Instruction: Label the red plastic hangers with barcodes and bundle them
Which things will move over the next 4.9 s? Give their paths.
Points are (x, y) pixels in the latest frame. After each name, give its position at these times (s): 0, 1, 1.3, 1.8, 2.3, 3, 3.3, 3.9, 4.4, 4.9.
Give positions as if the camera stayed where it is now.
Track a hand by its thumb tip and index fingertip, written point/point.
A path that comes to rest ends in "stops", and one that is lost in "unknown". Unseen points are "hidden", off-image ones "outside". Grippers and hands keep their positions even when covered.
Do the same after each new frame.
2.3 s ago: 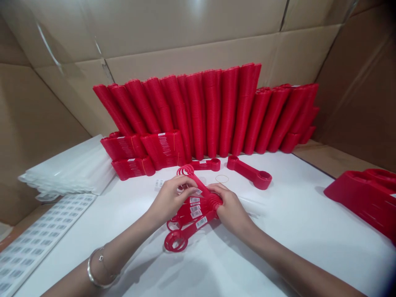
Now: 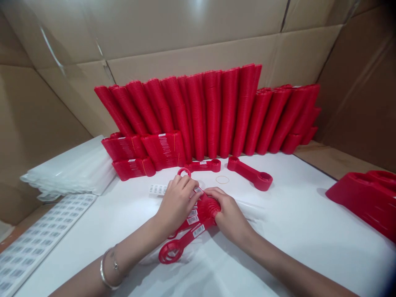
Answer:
bunch of red plastic hangers: (198, 216) (195, 214) (197, 206) (198, 204) (193, 213) (197, 212) (198, 210) (198, 205) stops
left hand: (200, 192)/(199, 189) (184, 177)/(185, 172) (182, 178)/(180, 181) (179, 177)/(179, 178) (176, 171)/(175, 170) (205, 230)/(196, 221) (192, 226)/(191, 215) (187, 214)/(191, 206) (185, 215)/(197, 198) (180, 213)/(191, 205)
right hand: (219, 213)/(196, 194) (217, 208)/(198, 191) (219, 202)/(203, 186) (219, 199)/(204, 184) (211, 205)/(196, 190) (216, 206)/(198, 190) (217, 212)/(195, 195) (221, 207)/(201, 191) stops

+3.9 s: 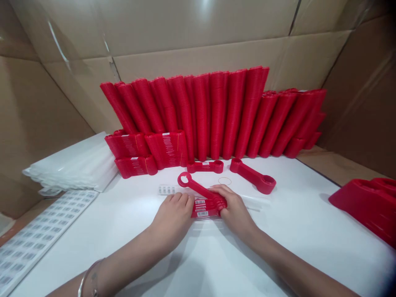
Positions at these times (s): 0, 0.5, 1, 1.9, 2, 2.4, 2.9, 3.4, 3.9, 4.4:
bunch of red plastic hangers: (201, 205) (205, 206) (203, 205) (200, 213) (201, 211) (203, 209) (201, 213) (199, 217) (197, 219) (204, 209)
nearly empty label backing sheet: (173, 191) (173, 191) (173, 191) (190, 194) (191, 191) (191, 190) (200, 198) stops
left hand: (190, 214)/(193, 207) (188, 216)/(200, 198) (183, 213)/(193, 206) (180, 182)/(178, 188) (175, 185)/(175, 185) (174, 182)/(173, 186) (201, 190)/(200, 195) (201, 189)/(200, 192) (193, 181)/(188, 182) (183, 179)/(185, 175)

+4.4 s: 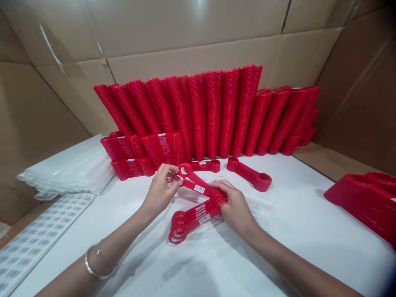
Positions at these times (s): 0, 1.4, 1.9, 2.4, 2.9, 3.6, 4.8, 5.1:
bunch of red plastic hangers: (199, 209) (197, 212) (194, 218) (197, 212) (202, 202) (206, 197) (197, 212) (196, 212)
nearly empty label backing sheet: (191, 196) (191, 196) (191, 196) (191, 196) (188, 186) (193, 179) (208, 191) (208, 191)
left hand: (179, 179)/(181, 175) (196, 185)/(195, 188) (196, 187)/(192, 188) (177, 172)/(179, 169) (176, 179)/(176, 183) (166, 170)/(166, 171) (196, 186)/(192, 189) (189, 178)/(183, 172)
right hand: (221, 201)/(204, 186) (219, 206)/(200, 188) (217, 208)/(197, 191) (219, 205)/(201, 188) (224, 196)/(211, 183) (226, 193)/(213, 181) (222, 207)/(203, 187) (218, 204)/(202, 188)

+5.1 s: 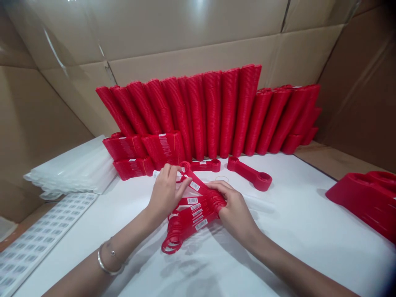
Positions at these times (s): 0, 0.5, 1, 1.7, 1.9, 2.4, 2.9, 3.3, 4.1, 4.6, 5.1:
bunch of red plastic hangers: (196, 211) (202, 204) (205, 198) (197, 214) (197, 215) (195, 219) (197, 211) (200, 205) (191, 220) (187, 223) (190, 225)
nearly empty label backing sheet: (207, 190) (192, 181) (190, 177) (194, 197) (194, 197) (194, 197) (194, 197) (201, 193) (128, 151) (64, 147) (64, 159)
full barcode label sheet: (41, 234) (41, 234) (41, 234) (41, 234) (41, 234) (41, 234) (41, 234) (41, 234) (41, 234) (41, 234) (4, 269)
left hand: (188, 178)/(183, 172) (175, 175)/(176, 176) (164, 174)/(165, 176) (193, 188)/(192, 190) (191, 186)/(189, 188) (194, 188)/(190, 180) (172, 176)/(173, 177) (176, 195)/(182, 195) (81, 175)/(83, 175) (37, 157)/(33, 157) unknown
right hand: (217, 203)/(202, 187) (222, 193)/(209, 182) (224, 192)/(212, 181) (218, 203)/(200, 190) (219, 206)/(199, 191) (220, 210)/(195, 192) (221, 203)/(201, 188) (223, 199)/(207, 185) (207, 204)/(199, 195) (202, 209)/(193, 202) (205, 210)/(195, 202)

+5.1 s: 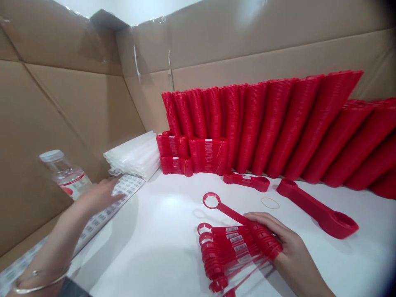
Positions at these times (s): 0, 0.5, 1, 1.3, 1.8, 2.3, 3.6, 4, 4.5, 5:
bunch of red plastic hangers: (236, 243) (238, 243) (270, 237) (297, 269) (285, 285) (272, 285) (262, 243) (265, 233) (273, 224) (273, 223)
full barcode label sheet: (93, 222) (70, 241) (176, 249) (184, 219) (183, 215) (189, 222) (201, 191) (195, 196) stops
right hand: (256, 233)/(244, 220) (258, 232)/(247, 218) (281, 215)/(268, 208) (294, 234)/(280, 230) (282, 253)/(268, 252) (273, 252)/(259, 251) (278, 228)/(266, 218) (284, 221)/(272, 207) (300, 220)/(289, 200) (306, 224)/(291, 201)

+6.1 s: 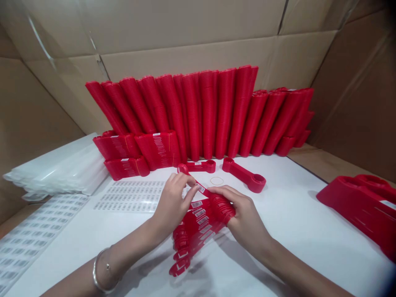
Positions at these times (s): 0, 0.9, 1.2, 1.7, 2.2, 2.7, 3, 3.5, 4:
bunch of red plastic hangers: (201, 219) (198, 220) (201, 225) (197, 155) (198, 158) (197, 160) (198, 161) (194, 162) (194, 164)
left hand: (198, 187)/(196, 184) (186, 240)/(189, 210) (186, 242)/(192, 217) (188, 153)/(185, 153) (185, 151)/(183, 154) (191, 161)/(184, 152) (191, 167)/(186, 153) (185, 157)/(185, 156) (184, 158)/(183, 157)
right hand: (223, 208)/(205, 192) (219, 220)/(202, 208) (223, 240)/(210, 209) (211, 153)/(209, 155) (202, 157)/(204, 158) (204, 167)/(205, 170) (206, 167)/(208, 171) (216, 161)/(216, 162) (216, 177)/(216, 177)

